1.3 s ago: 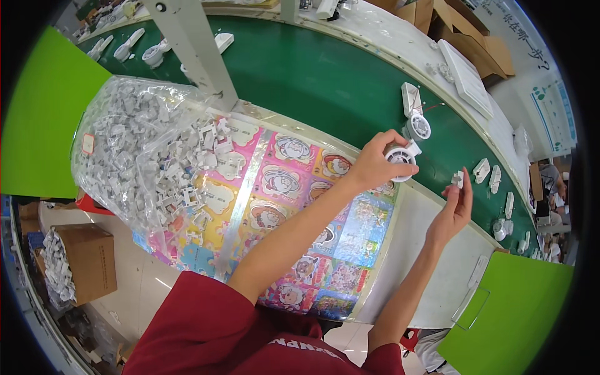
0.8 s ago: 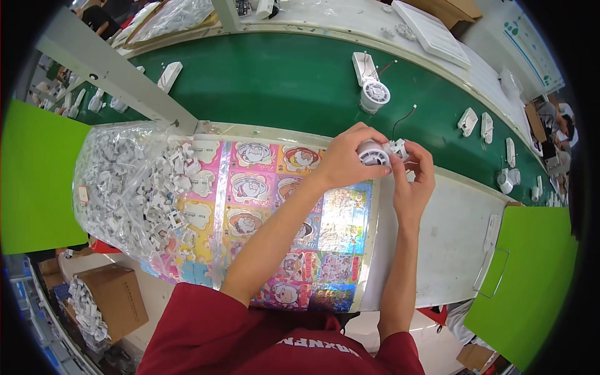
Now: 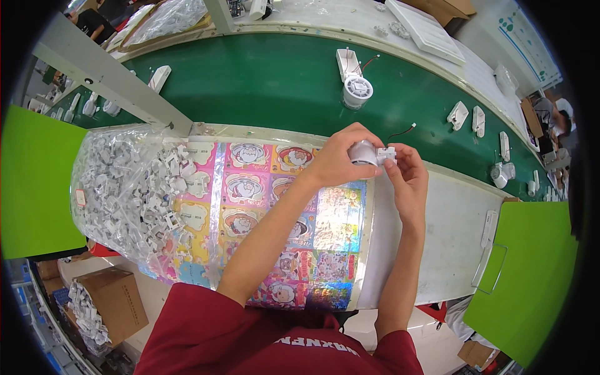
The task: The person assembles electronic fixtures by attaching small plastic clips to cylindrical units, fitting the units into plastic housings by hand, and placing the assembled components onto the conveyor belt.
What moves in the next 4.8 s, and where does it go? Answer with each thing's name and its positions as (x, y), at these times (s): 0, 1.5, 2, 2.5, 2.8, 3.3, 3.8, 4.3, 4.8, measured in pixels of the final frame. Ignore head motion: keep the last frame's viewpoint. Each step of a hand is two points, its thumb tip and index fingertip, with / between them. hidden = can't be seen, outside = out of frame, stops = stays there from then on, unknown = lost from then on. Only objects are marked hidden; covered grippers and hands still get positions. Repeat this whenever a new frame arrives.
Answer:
white cylindrical unit with wires: (364, 155) (408, 187) (408, 187) (409, 183) (409, 181) (403, 187) (395, 183) (391, 180) (388, 178)
white oblong plastic housing: (457, 115) (457, 115) (442, 101) (354, 154) (360, 167) (373, 169) (374, 174) (369, 167) (364, 166)
small white plastic clip: (385, 155) (413, 167) (413, 167) (411, 165) (410, 163) (379, 173) (371, 175) (369, 170) (365, 169)
left hand: (378, 171)/(379, 148) (373, 162)/(370, 157) (375, 161)/(376, 150) (352, 165)/(373, 136) (348, 171)/(371, 154) (351, 183)/(365, 156) (354, 183)/(371, 160) (360, 175)/(369, 157) (359, 177)/(365, 154)
right hand: (386, 160)/(389, 147) (425, 156)/(424, 153) (427, 109)/(440, 110) (368, 177)/(371, 159) (395, 185)/(417, 163) (392, 202)/(394, 175) (390, 199)/(382, 175) (382, 193)/(375, 173) (381, 192)/(371, 170)

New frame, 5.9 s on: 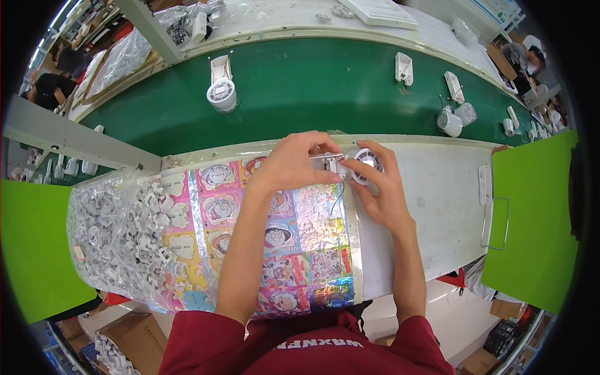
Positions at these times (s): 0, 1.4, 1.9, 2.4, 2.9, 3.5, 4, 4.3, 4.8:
white cylindrical unit with wires: (366, 166) (371, 165) (389, 160) (389, 165) (387, 172) (388, 170) (400, 161) (379, 163) (373, 165)
white oblong plastic housing: (323, 162) (325, 166) (327, 169) (341, 166) (341, 166) (336, 166) (331, 167) stops
small white plastic clip: (337, 166) (345, 166) (363, 154) (371, 155) (369, 159) (369, 162) (374, 151) (351, 168) (352, 166)
left hand: (338, 180)/(336, 153) (321, 185)/(334, 155) (324, 189)/(337, 151) (353, 168)/(372, 142) (356, 163)/(373, 148) (367, 170)/(375, 154) (332, 181)/(349, 125) (317, 183)/(337, 147) (333, 184)/(342, 153)
right hand: (358, 182)/(346, 161) (358, 185)/(356, 155) (374, 177)/(377, 143) (384, 170)/(379, 137) (381, 164)/(368, 145) (388, 159)/(375, 144) (383, 177)/(387, 141) (367, 183)/(357, 163) (366, 182)/(352, 172)

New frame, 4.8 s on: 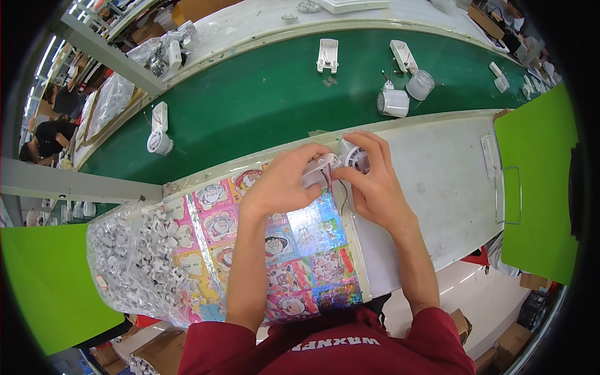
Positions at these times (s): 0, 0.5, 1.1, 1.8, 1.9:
white cylindrical unit with wires: (355, 160) (350, 163) (343, 161) (274, 107) (274, 107)
white oblong plastic housing: (317, 171) (314, 166) (304, 168) (248, 84) (248, 84)
small white plastic clip: (335, 165) (334, 165) (322, 166) (260, 95) (260, 95)
left hand: (321, 186)/(326, 152) (329, 179)/(326, 153) (313, 178)/(319, 153) (271, 137)/(272, 127) (275, 138)/(275, 129)
right hand: (356, 177)/(337, 171) (354, 173)/(341, 154) (352, 179)/(326, 157) (313, 80)/(323, 61) (326, 62)/(335, 47)

